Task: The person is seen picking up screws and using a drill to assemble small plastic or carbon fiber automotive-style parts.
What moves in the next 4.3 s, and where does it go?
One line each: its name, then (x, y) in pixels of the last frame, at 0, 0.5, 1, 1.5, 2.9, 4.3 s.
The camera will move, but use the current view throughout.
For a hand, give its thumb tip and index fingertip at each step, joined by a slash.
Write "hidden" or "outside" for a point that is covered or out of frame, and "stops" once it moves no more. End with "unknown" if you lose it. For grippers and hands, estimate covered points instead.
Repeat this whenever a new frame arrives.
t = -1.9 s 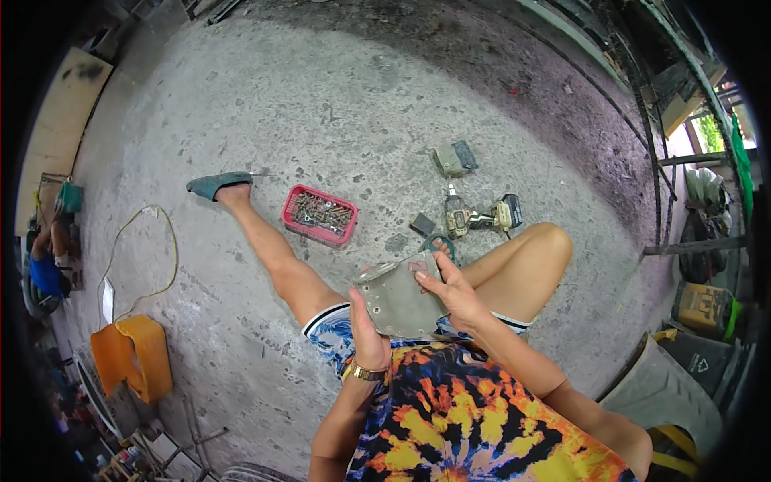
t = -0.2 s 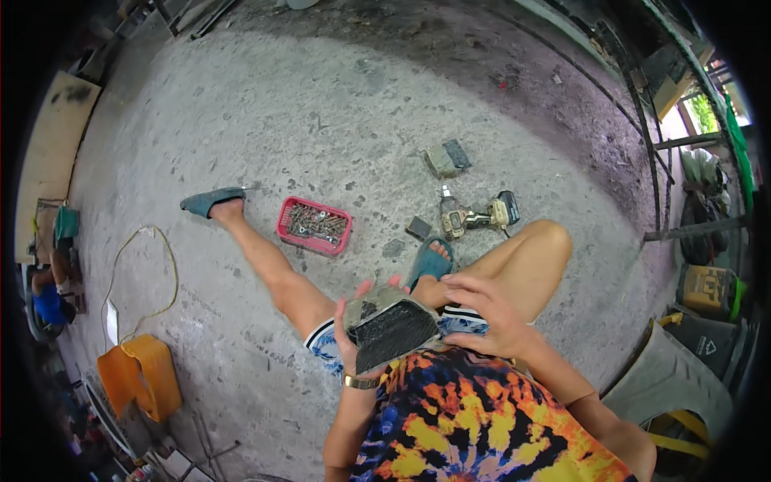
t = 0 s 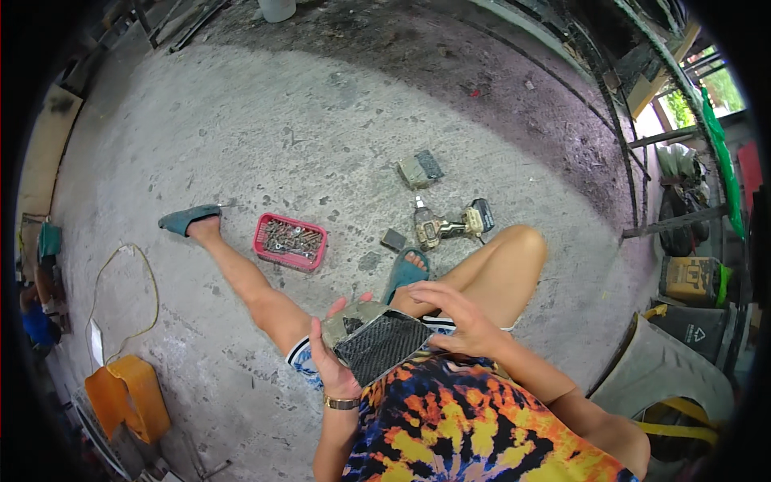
grey mold with carbon fiber part and red lettering: (376, 341) (390, 347) (406, 343) (401, 367) (392, 343) (386, 322)
left hand: (315, 316)/(342, 294) (327, 318)/(361, 302) (394, 365)/(355, 312) (390, 359)/(356, 335) (382, 345)/(354, 318) (396, 332)/(367, 305)
right hand: (426, 338)/(414, 294) (427, 343)/(400, 300) (426, 352)/(410, 312) (417, 362)/(411, 329) (420, 366)/(400, 320) (419, 345)/(401, 319)

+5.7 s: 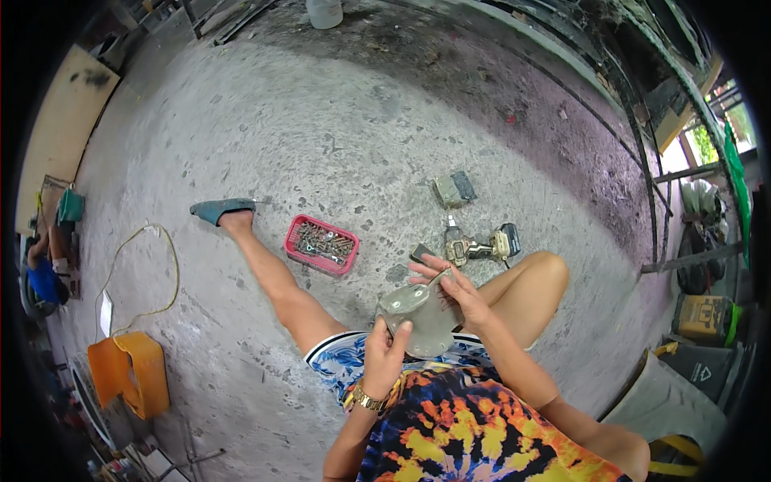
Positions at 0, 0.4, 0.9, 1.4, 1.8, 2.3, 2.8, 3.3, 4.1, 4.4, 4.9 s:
grey mold with carbon fiber part and red lettering: (420, 316) (417, 318) (396, 301) (351, 307) (338, 354) (375, 363) (374, 362) (392, 326) (239, 226) (244, 207) (230, 205)
left hand: (410, 321)/(403, 308) (402, 320)/(397, 307) (377, 309)/(381, 304) (355, 323)/(369, 322) (361, 342)/(364, 355) (369, 352)/(393, 371) (382, 352)/(396, 373) (388, 338)/(404, 347) (243, 248)/(243, 241) (249, 222)/(253, 217) (237, 214)/(243, 213)
right hand: (442, 275)/(423, 255) (439, 283)/(429, 260) (472, 250)/(469, 241) (436, 286)/(434, 265) (405, 333)/(390, 291) (413, 364)/(386, 314) (410, 362)/(381, 313) (424, 313)/(411, 286) (404, 265)/(398, 256) (366, 253)/(365, 248) (348, 256)/(350, 252)

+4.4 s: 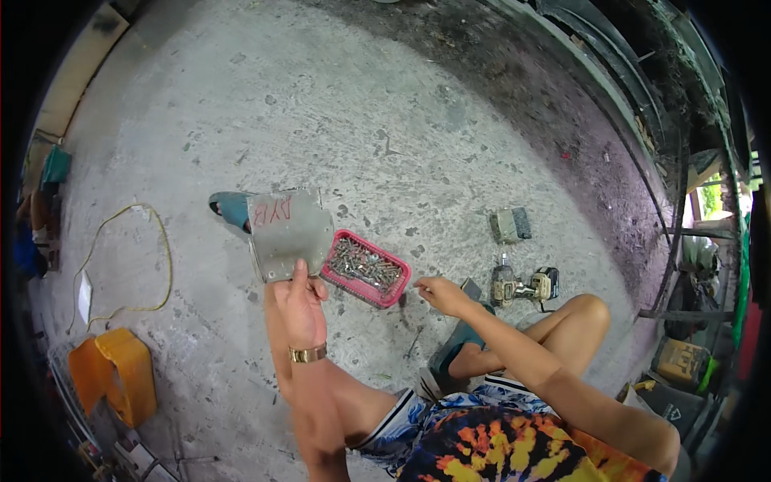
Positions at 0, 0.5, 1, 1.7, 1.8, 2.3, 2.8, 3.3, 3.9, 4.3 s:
grey mold with carbon fiber part and red lettering: (290, 235) (269, 229) (269, 233) (284, 228) (288, 225) (312, 223) (335, 280) (459, 394) (486, 406) (467, 388)
handful of metal bolts: hidden (388, 275) (397, 277) (407, 261) (398, 267) (408, 291) (429, 341) (470, 417) (492, 426) (476, 424)
left hand: (299, 259)/(302, 250) (283, 248)/(289, 244) (277, 254)/(285, 246) (291, 251)/(299, 242) (293, 247)/(301, 238) (322, 241)/(334, 237) (348, 320)/(366, 305) (455, 418)/(470, 408) (477, 427)/(492, 412) (469, 412)/(477, 399)
right hand: (420, 290)/(416, 283) (388, 284)/(390, 278) (401, 279)/(402, 275) (412, 261)/(409, 258) (406, 271)/(405, 269) (402, 272)/(404, 269) (434, 347)/(423, 337) (474, 416)/(470, 421) (490, 427)/(485, 419) (484, 426)/(486, 408)

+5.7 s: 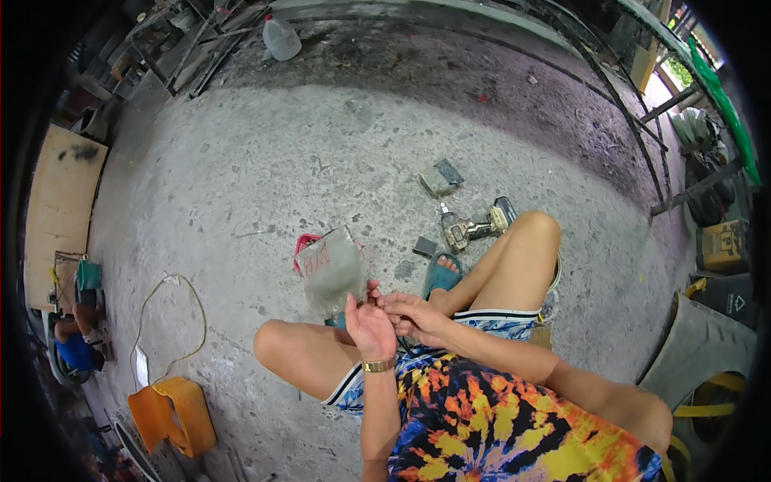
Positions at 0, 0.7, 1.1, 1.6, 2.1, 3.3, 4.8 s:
grey mold with carbon fiber part and red lettering: (333, 271) (324, 282) (322, 284) (324, 282) (335, 284) (324, 283) (327, 283)
handful of metal bolts: (383, 307) (379, 321) (382, 323) (378, 325) (376, 328) (377, 327) (387, 328)
left hand: (347, 294)/(361, 281) (337, 304)/(353, 297) (335, 304)/(351, 298) (336, 305)/(351, 298) (336, 306)/(351, 306) (334, 306)/(350, 300) (339, 307)/(355, 306)
right hand: (390, 301)/(385, 300) (385, 314)/(381, 314) (383, 318)/(386, 315) (384, 322)/(387, 321) (385, 330)/(388, 319) (385, 327)/(389, 318) (385, 334)/(389, 322)

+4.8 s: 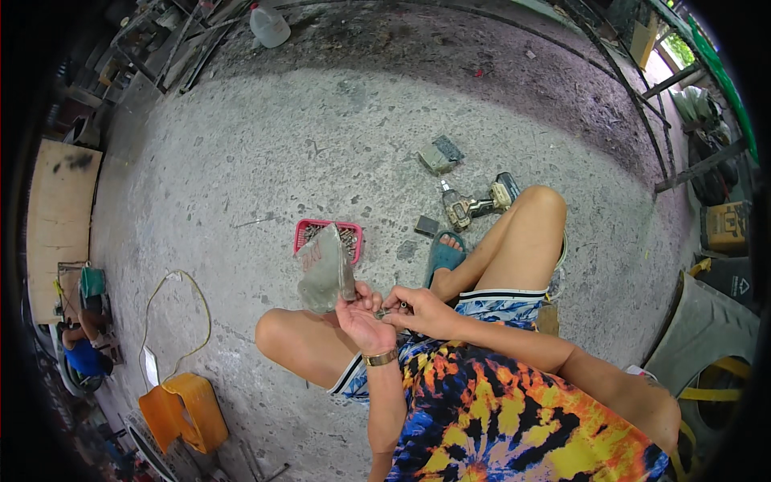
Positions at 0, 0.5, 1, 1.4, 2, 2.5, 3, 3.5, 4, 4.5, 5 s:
grey mold with carbon fiber part and red lettering: (325, 269) (329, 267) (356, 271) (366, 272) (382, 257) (406, 303) (418, 319) (420, 331) (414, 336) (410, 313) (402, 325)
handful of metal bolts: (389, 312) (386, 308) (423, 278) (416, 274) (411, 301) hidden hidden hidden hidden hidden (459, 248)
left hand: (339, 293)/(355, 291) (341, 290)/(357, 287) (361, 298)/(361, 289) (364, 289)/(352, 276) (367, 275)/(343, 260) (378, 294)/(375, 278) (407, 362)/(372, 284) (414, 378)/(379, 298) (414, 381)/(372, 306) (385, 330)/(376, 303) (376, 315)/(383, 304)
right hand: (387, 319)/(391, 306) (387, 306)/(389, 299) (419, 262)/(416, 277) (403, 276)/(413, 283) (403, 288)/(405, 296) (425, 307)/(390, 257) (444, 310)/(413, 265) (445, 324)/(411, 275) (439, 327)/(407, 280) (434, 317)/(409, 265) (452, 251)/(450, 247)

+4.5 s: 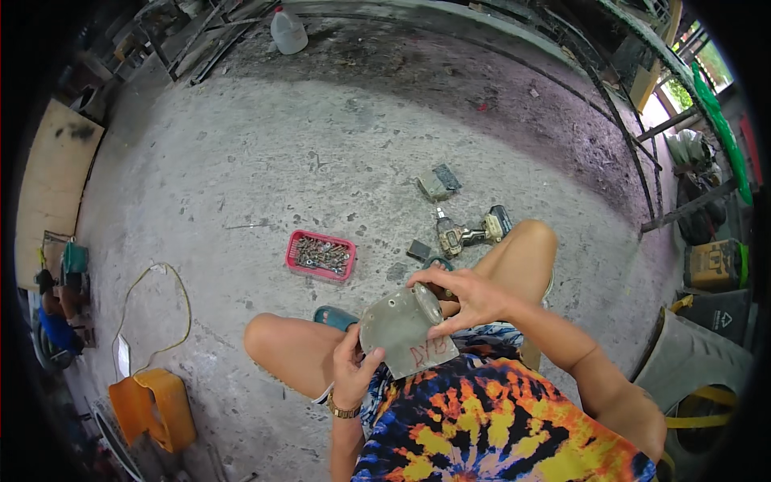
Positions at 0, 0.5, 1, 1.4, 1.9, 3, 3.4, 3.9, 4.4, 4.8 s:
grey mold with carbon fiber part and red lettering: (406, 329) (394, 341) (392, 350) (378, 365) (381, 368) (383, 377) (379, 372) (388, 369) (382, 349) (383, 344)
handful of metal bolts: hidden (454, 272) (451, 284) (427, 294) (396, 333) (398, 341) (401, 336) (404, 329) (420, 303) (416, 321)
left hand: (379, 344)/(371, 318) (369, 330)/(377, 320) (363, 333)/(374, 313) (354, 341)/(376, 328) (356, 339)/(374, 330) (365, 336)/(384, 332) (372, 332)/(390, 333) (373, 332)/(390, 330) (356, 326)/(367, 317) (356, 321)/(367, 311)
right hand: (430, 334)/(409, 283) (448, 274)/(445, 270) (447, 280)/(443, 284) (432, 292)/(419, 288) (406, 334)/(387, 326) (402, 343)/(388, 346) (401, 343)/(391, 350) (400, 339)/(394, 348) (428, 296)/(418, 294) (427, 319)/(422, 311)

